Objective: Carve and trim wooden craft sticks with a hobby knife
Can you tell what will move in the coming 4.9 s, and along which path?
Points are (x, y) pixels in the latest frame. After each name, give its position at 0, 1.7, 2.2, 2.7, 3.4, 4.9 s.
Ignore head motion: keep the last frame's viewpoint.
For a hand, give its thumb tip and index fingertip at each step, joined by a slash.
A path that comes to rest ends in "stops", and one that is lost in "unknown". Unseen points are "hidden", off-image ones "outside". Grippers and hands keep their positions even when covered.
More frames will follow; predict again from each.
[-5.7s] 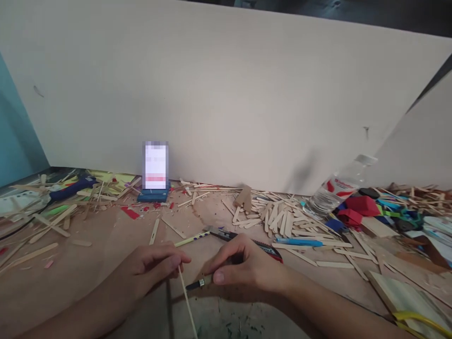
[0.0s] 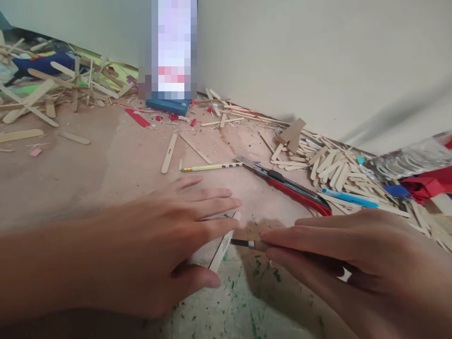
hobby knife with wooden handle: (260, 246) (246, 250) (250, 250) (253, 251) (258, 249) (253, 251)
left hand: (221, 276)/(245, 228) (225, 284)/(244, 223) (227, 291)/(243, 223) (228, 293)/(242, 221) (228, 284)/(243, 215) (240, 284)/(243, 211)
right hand: (272, 238)/(257, 261) (250, 270)/(265, 289) unknown

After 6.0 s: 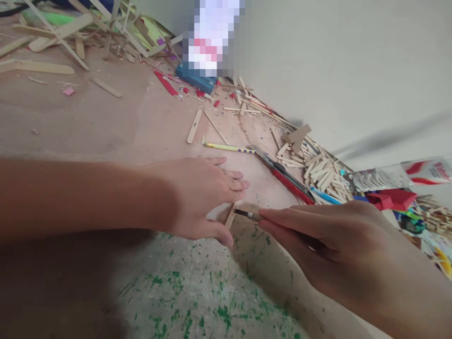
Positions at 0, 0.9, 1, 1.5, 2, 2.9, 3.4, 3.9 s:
wooden craft stick: (230, 217) (230, 215) (229, 215) (229, 216) (228, 215) (229, 229) stops
hobby knife with wooden handle: (257, 218) (257, 223) (257, 222) (259, 225) (262, 224) (258, 229) (255, 226) (252, 221)
left hand: (236, 245)/(246, 194) (234, 246)/(246, 194) (233, 243)/(245, 193) (222, 232)/(249, 203) (222, 223)/(213, 220) (212, 192)/(214, 218) (224, 197)/(224, 217) (219, 194)/(222, 217)
right hand: (262, 223)/(264, 242) (263, 227)/(250, 216) (263, 227)/(249, 218) (268, 228)/(254, 224) (274, 228)/(262, 227) (265, 233)/(242, 226) (264, 232)/(253, 242) (255, 221)/(252, 239)

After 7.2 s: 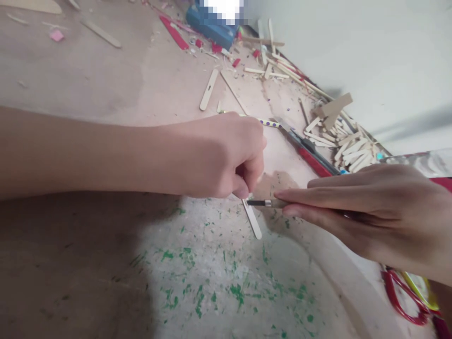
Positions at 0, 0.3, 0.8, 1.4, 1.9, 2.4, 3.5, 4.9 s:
hobby knife with wooden handle: (278, 203) (277, 204) (279, 206) (277, 211) (278, 210) (275, 212) hidden (280, 212)
right hand: (285, 205)/(275, 213) (282, 207)/(258, 202) (283, 211)/(262, 199) (280, 211)/(265, 209) (285, 213)/(269, 206) (280, 215)/(266, 213) unknown

